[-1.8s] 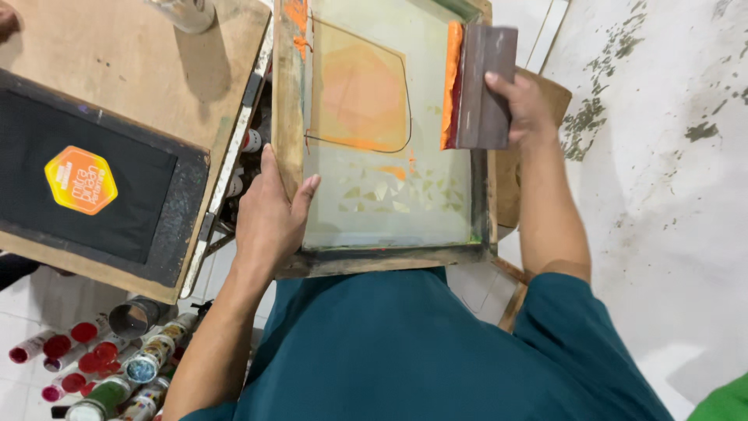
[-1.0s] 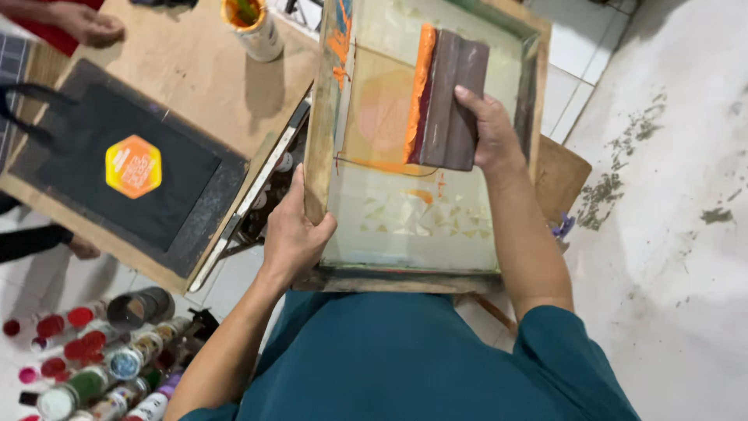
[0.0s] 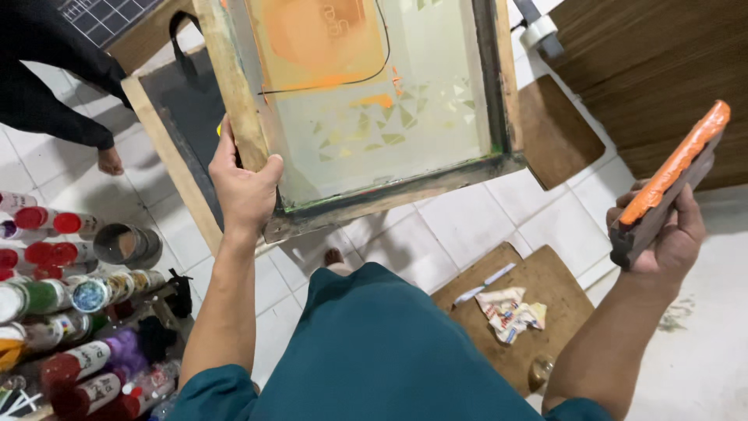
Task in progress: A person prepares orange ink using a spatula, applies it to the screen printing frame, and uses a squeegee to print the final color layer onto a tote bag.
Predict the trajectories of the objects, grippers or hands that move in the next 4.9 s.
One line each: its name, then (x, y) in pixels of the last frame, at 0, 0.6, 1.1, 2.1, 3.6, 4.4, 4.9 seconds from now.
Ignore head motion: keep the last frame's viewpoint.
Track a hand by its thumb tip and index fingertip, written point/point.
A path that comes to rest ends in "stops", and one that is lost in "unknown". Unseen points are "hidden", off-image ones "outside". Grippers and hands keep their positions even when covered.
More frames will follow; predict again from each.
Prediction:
wooden screen printing frame: (362, 70) (326, 7) hidden hidden hidden hidden hidden
squeegee with orange-inked blade: (671, 185) (616, 94) outside (333, 156) (288, 128) (324, 69) (358, 85)
white tub of orange ink: (419, 90) (419, 90) (419, 90) (425, 83) (394, 115) stops
green spatula: (423, 65) (423, 65) (423, 65) (430, 61) (399, 109) (437, 100) (434, 103)
left hand: (271, 160)/(247, 114) (225, 74)/(206, 49) (237, 48)/(252, 40) (308, 172)/(325, 158) (246, 130)/(269, 121) (295, 46)/(293, 33) (332, 77)/(332, 75)
right hand: (685, 195)/(665, 192) (633, 95)/(615, 98) outside/(556, 9) (439, 104)/(426, 67) (392, 103)/(398, 99) (450, 82)/(449, 93) (452, 101)/(445, 96)

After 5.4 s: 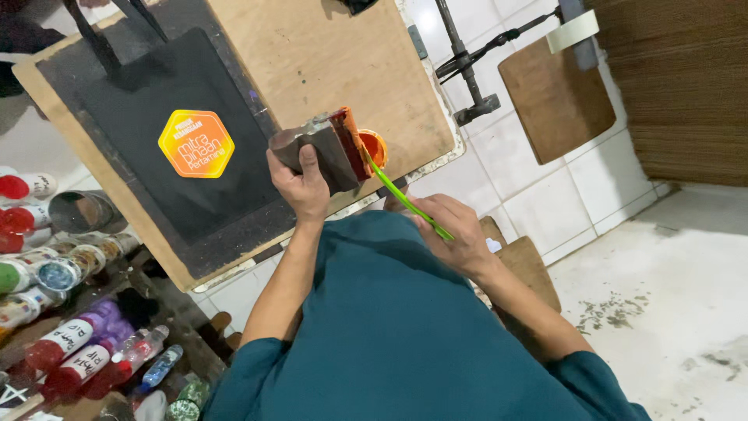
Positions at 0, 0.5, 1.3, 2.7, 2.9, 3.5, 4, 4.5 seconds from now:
squeegee with orange-inked blade: (321, 150) (334, 149) (333, 149) (343, 161) (335, 171) (343, 170) (343, 169) (339, 163)
green spatula: (400, 196) (423, 202) (457, 191) (485, 158) (474, 162) (467, 182) (438, 187) (415, 168)
left hand: (306, 151)/(302, 152) (324, 148)/(315, 160) (316, 154)/(309, 152) (326, 177)/(326, 168) (323, 197)/(318, 169) (347, 196)/(329, 161) (351, 200)/(329, 162) (341, 199)/(325, 160)
right hand: (414, 221)/(406, 210) (447, 228)/(437, 219) (485, 224)/(477, 211) (538, 192)/(521, 176) (532, 187)/(523, 172) (524, 193)/(518, 181) (495, 186)/(486, 184) (467, 178)/(458, 175)

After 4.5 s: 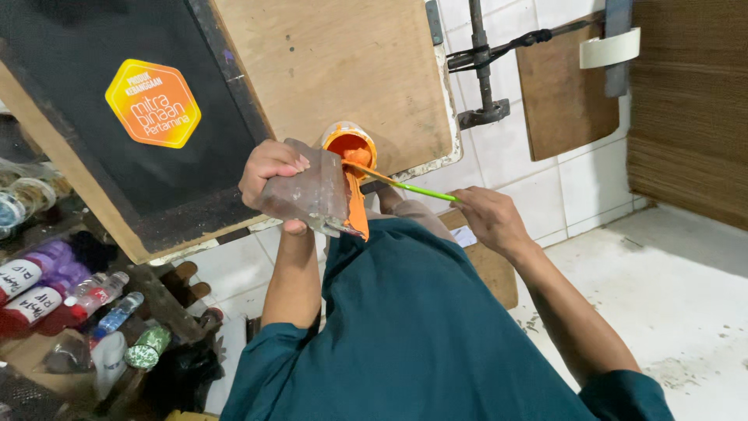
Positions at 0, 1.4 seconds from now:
squeegee with orange-inked blade: (313, 189) (283, 216)
left hand: (309, 237)/(297, 180) (260, 260)/(262, 203)
right hand: (457, 208)/(448, 203) (465, 224)/(451, 208)

